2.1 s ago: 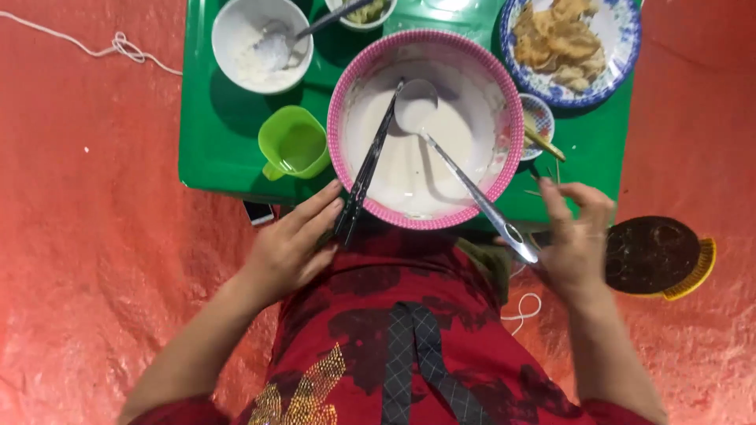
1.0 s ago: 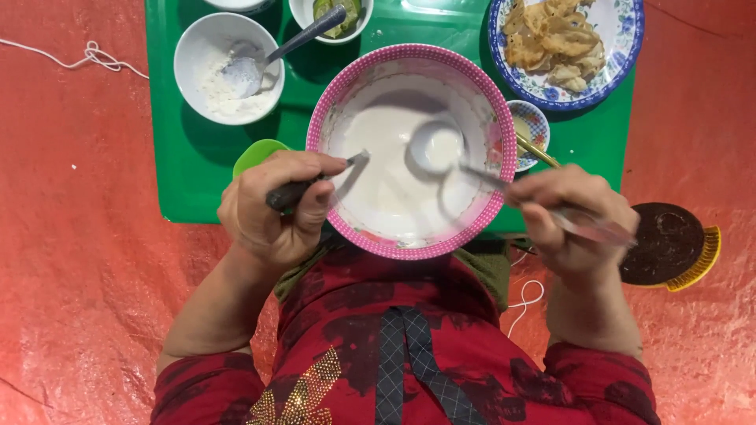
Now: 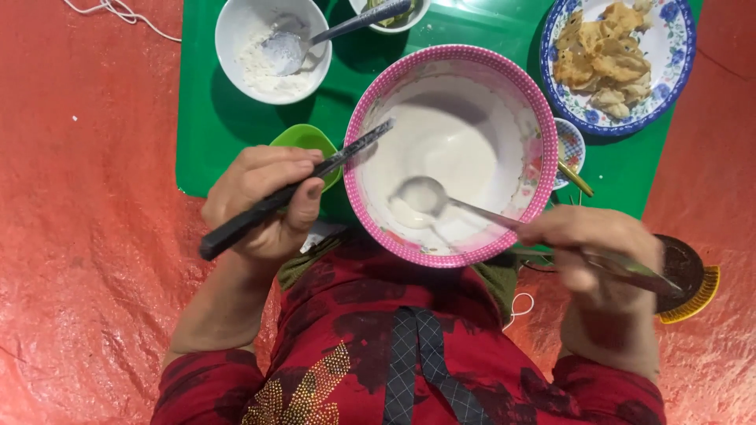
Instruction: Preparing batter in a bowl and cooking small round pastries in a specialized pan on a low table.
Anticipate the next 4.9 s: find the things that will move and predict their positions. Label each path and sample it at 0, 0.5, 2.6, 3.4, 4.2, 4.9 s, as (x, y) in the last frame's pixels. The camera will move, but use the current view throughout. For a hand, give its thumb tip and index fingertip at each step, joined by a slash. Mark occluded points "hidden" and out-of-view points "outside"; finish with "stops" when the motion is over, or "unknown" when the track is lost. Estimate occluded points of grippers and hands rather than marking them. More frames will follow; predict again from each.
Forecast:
metal ladle: (514, 224) (498, 166) hidden (536, 210) (573, 205) (571, 200)
pair of black chopsticks: (301, 185) (321, 170) (328, 213) (345, 224) (337, 220) (343, 246)
left hand: (318, 171)/(303, 166) (351, 166)/(337, 150) (352, 214)/(347, 199) (381, 225)/(376, 213) (360, 223)/(365, 209) (366, 247)/(373, 233)
right hand: (550, 267)/(553, 243) (530, 244)/(507, 225) unknown

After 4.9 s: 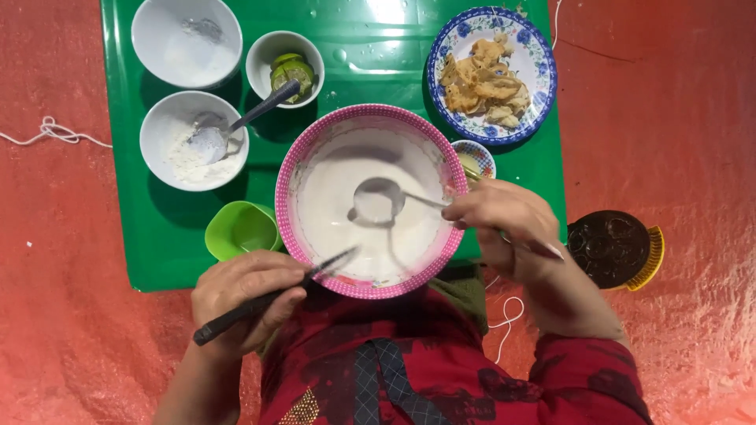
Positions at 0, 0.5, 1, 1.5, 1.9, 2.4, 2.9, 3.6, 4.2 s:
metal ladle: (446, 208) (394, 220) (442, 217) (440, 243) (416, 189) (471, 204) (550, 214) (487, 187) (477, 192)
pair of black chopsticks: (280, 294) (269, 264) (286, 248) (278, 255) (246, 270) (258, 267) (276, 270) (259, 259) (277, 255)
left hand: (301, 290)/(305, 276) (290, 260)/(289, 246) (308, 236)/(297, 234) (303, 241)/(292, 239) (271, 271)/(257, 261) (280, 265)/(270, 257) (298, 260)/(292, 252) (284, 251)/(275, 243) (300, 246)/(290, 238)
right hand: (477, 230)/(456, 225) (419, 263)/(413, 272) (468, 278)/(452, 269) (471, 260)/(473, 246) (462, 180)/(456, 177) (527, 213)/(524, 205) (660, 176)/(649, 183) (558, 169)/(540, 172) (527, 191)/(525, 183)

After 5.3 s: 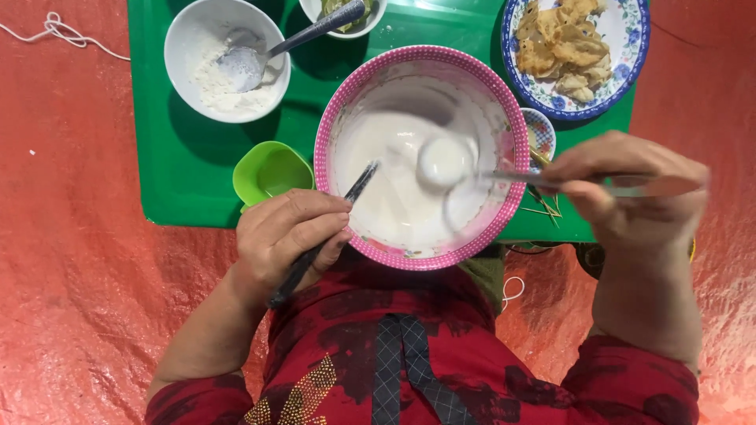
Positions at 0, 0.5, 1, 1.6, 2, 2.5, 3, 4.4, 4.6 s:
metal ladle: (537, 179) (480, 196) (423, 251) (448, 176) (521, 229) (484, 188) (546, 189) (526, 214) (499, 232)
pair of black chopsticks: (325, 233) (320, 239) (331, 268) (321, 243) (322, 231) (303, 233) (339, 222) (326, 230) (322, 256)
left hand: (352, 227)/(344, 218) (346, 233)/(340, 223) (356, 268)/(351, 255) (350, 244)/(343, 233) (350, 225)/(344, 218) (327, 239)/(316, 227) (357, 224)/(348, 212) (348, 218)/(342, 209) (351, 244)/(345, 238)
right hand: (549, 196)/(559, 177) (465, 244)/(490, 227) (433, 307)/(430, 294) (497, 243)/(456, 233) (549, 284)/(526, 249) (540, 199)/(530, 185) (631, 312)/(646, 289) (559, 234)/(560, 215) (533, 255)/(537, 235)

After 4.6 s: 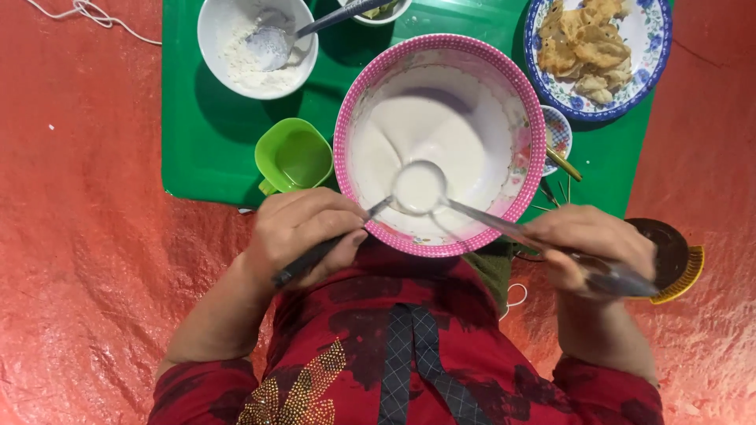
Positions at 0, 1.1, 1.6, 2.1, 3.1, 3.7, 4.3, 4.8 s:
metal ladle: (508, 228) (479, 209) (546, 200) (517, 205) (516, 227) (554, 268) (582, 215) (572, 186)
pair of black chopsticks: (334, 241) (332, 232) (344, 227) (373, 260) (407, 231) (378, 244) (364, 249) (375, 271)
left hand: (363, 231)/(358, 224) (363, 226)/(359, 217) (371, 225)/(368, 215) (399, 260)/(397, 250) (401, 250)/(404, 244) (397, 256)/(393, 247) (387, 255)/(386, 244) (398, 280)/(398, 267)
right hand: (541, 252)/(546, 233) (516, 242)/(522, 217) (591, 215)/(600, 206) (548, 217)/(554, 209) (549, 251)/(560, 244) (604, 264)/(595, 267) (608, 236)/(622, 224) (613, 192)/(619, 190)

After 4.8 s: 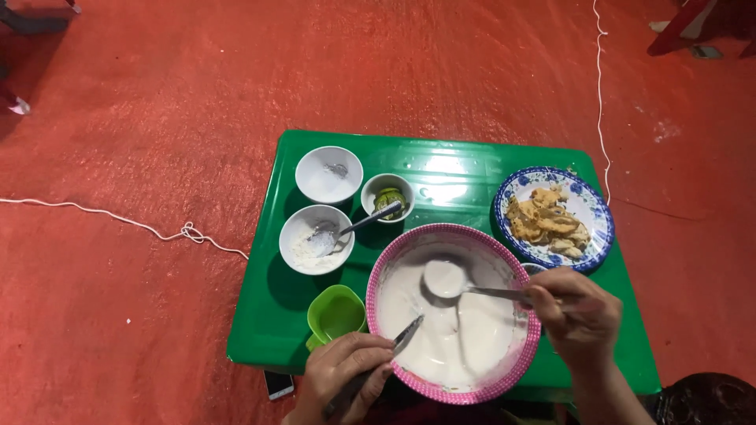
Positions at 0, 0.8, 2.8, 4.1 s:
metal ladle: (502, 294) (494, 298) (503, 293) (458, 277)
pair of black chopsticks: (376, 364) (411, 361) hidden (349, 323)
left hand: (393, 370)/(392, 359) (420, 394)/(407, 385) unknown
right hand: (528, 294)/(530, 292) (508, 310)/(512, 302) (512, 312)/(516, 305) (484, 275)/(486, 271)

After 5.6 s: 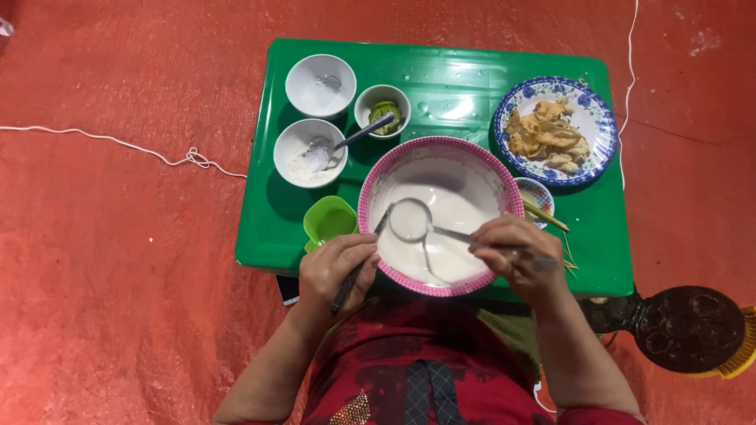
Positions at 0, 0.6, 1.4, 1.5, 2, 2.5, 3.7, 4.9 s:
metal ladle: (463, 237) (498, 256) (486, 248) (466, 235) (522, 240) (490, 250) (466, 210) (490, 226)
pair of black chopsticks: (363, 256) (375, 256) (356, 252) (351, 254) (383, 278) (365, 262) (400, 292) (352, 260)
left hand: (378, 256)/(378, 250) (386, 257)/(382, 249) (367, 250)/(369, 246) (365, 251)/(366, 246) (392, 277)/(391, 269) (376, 257)/(374, 250) (411, 293)/(408, 286) (367, 258)/(366, 252)
right hand: (476, 249)/(480, 246) (510, 264)/(518, 259) (503, 243)/(504, 254) (486, 236)/(486, 243) (536, 232)/(539, 232) (515, 246)/(520, 251) (497, 246)/(487, 236) (517, 260)/(511, 253)

